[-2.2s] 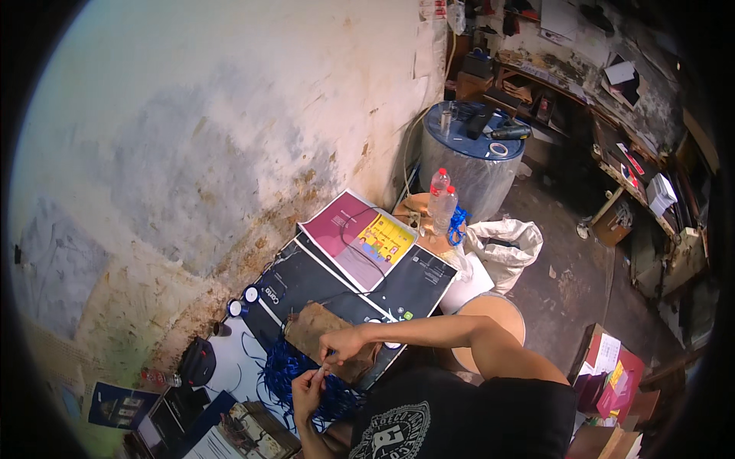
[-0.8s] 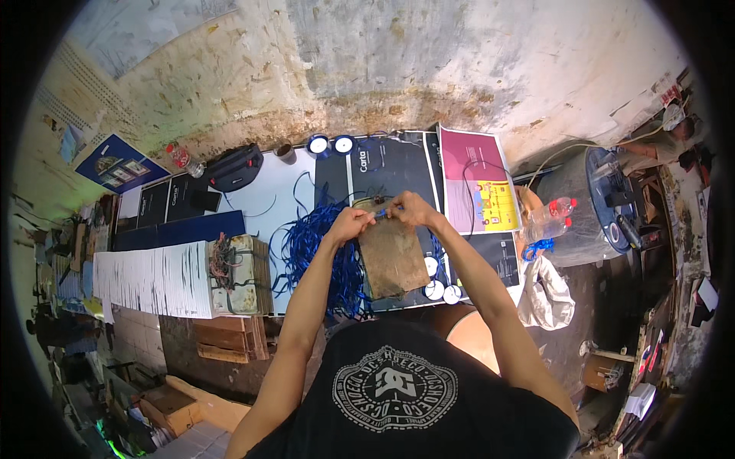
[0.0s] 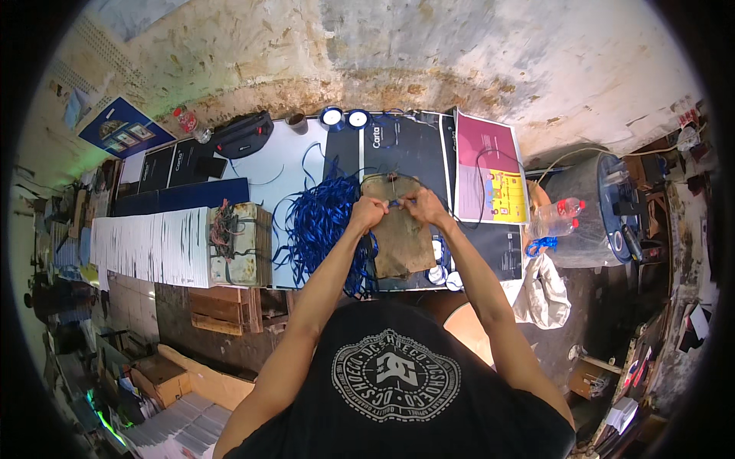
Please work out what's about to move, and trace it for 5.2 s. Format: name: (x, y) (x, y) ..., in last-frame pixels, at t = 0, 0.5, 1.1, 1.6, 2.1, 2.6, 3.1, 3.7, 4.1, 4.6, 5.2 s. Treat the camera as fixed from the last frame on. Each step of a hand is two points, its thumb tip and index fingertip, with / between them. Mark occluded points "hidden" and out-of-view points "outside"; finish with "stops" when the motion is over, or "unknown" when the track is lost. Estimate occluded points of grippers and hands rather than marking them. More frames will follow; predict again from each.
bunch of blue satin ribbon strands: (394, 203) (401, 245) (395, 192) (394, 187) (397, 214) (400, 241) (392, 191) (394, 190) (399, 219) (402, 255) (441, 183)
left hand: (383, 204)/(386, 211) (389, 246)/(393, 253) (385, 191)/(386, 202) (386, 187)/(386, 195) (389, 213)/(388, 220) (391, 241)/(390, 249) (383, 191)/(384, 199) (385, 188)/(386, 195) (390, 220)/(390, 229) (393, 253)/(394, 263) (340, 184)/(347, 189)
right hand: (401, 201)/(404, 203) (411, 244)/(412, 246) (405, 187)/(408, 191) (404, 184)/(406, 186) (407, 211)/(410, 213) (412, 239)/(416, 242) (405, 189)/(407, 189) (404, 186)/(407, 186) (408, 217)/(411, 219) (412, 252)/(414, 255) (441, 184)/(440, 192)

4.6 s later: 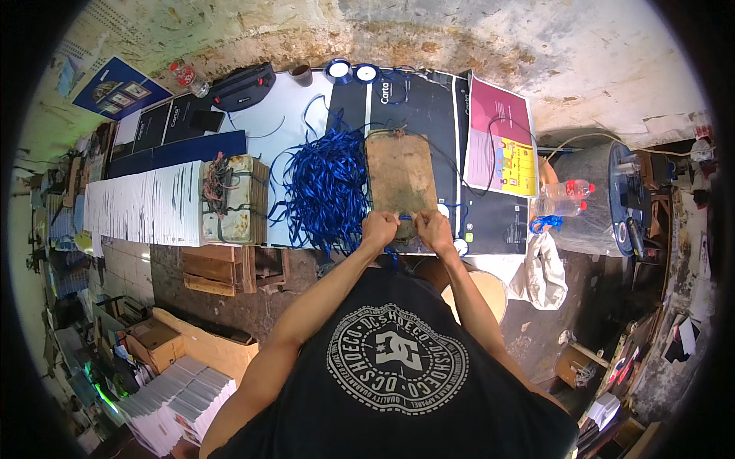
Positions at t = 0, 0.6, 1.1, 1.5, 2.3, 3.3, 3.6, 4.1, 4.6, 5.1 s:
bunch of blue satin ribbon strands: (405, 217) (452, 144) (507, 209) (541, 224) (434, 212) (399, 210) (378, 244) (382, 242) (391, 216) (394, 218)
left hand: (396, 213)/(396, 224) (344, 136)/(352, 141) (282, 156)/(288, 163) (221, 94)/(227, 89) (428, 213)/(428, 191) (380, 195)/(392, 195) (371, 209)/(397, 206) (388, 208)/(402, 200) (383, 210)/(401, 200) (396, 219)/(405, 204)
right hand: (416, 214)/(418, 218) (453, 145)/(451, 153) (514, 215)/(505, 220) (543, 228)/(529, 233) (451, 224)/(438, 220) (413, 231)/(416, 221) (397, 256)/(393, 249) (401, 258)/(399, 249) (402, 231)/(397, 227) (405, 235)/(400, 231)

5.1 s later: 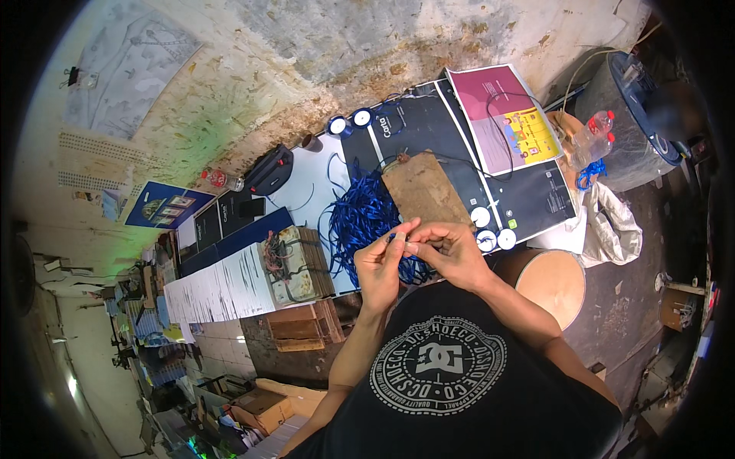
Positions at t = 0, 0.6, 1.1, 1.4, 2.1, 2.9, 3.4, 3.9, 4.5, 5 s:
bunch of blue satin ribbon strands: (399, 238) (389, 242) (366, 237) (361, 233) (372, 248) (259, 216) (309, 241) (362, 248) (437, 275) (428, 232)
left hand: (400, 237)/(407, 222) (338, 229)/(352, 219) (282, 232)/(289, 222) (263, 241)/(270, 232) (266, 235)/(281, 225) (206, 213)/(207, 190) (222, 239)/(220, 219) (264, 258)/(268, 248) (343, 283)/(339, 281) (421, 234)/(425, 244)
right hand: (412, 248)/(408, 246) (418, 260)/(416, 253) (447, 245)/(447, 250) (458, 224)/(462, 232) (485, 261)/(479, 255) (307, 227)/(311, 233) (389, 255)/(402, 257) (447, 244)/(463, 255) (435, 283)/(446, 288) (440, 231)/(452, 240)

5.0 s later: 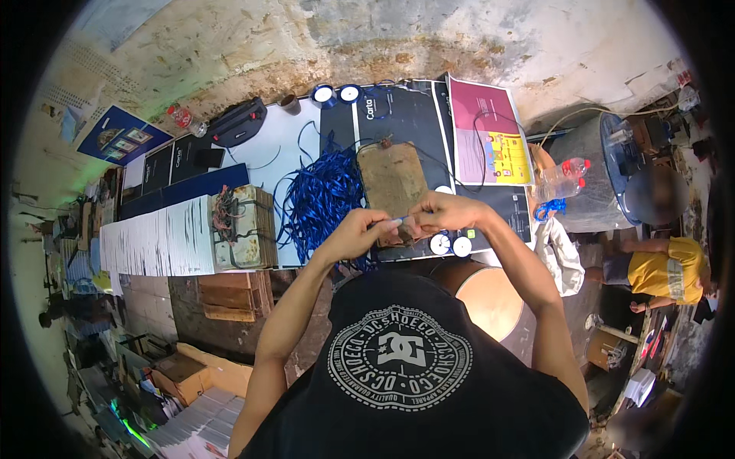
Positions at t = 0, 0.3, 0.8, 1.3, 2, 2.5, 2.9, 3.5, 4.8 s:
bunch of blue satin ribbon strands: (401, 221) (399, 189) (388, 164) (389, 158) (397, 191) (402, 215) (392, 173) (387, 157) (404, 221)
left hand: (394, 222)/(394, 233) (388, 192)/(385, 202) (380, 166)/(376, 180) (378, 160)/(374, 174) (388, 193)/(384, 204) (391, 217)/(387, 228) (382, 174)/(379, 187) (378, 158)/(375, 170) (393, 222)/(391, 233)
right hand: (414, 223)/(422, 235) (408, 188)/(417, 201) (401, 163)/(407, 170) (400, 155)/(404, 161) (408, 187)/(410, 190) (416, 211)/(419, 215) (408, 167)/(409, 174) (399, 149)/(404, 158) (417, 214)/(421, 221)

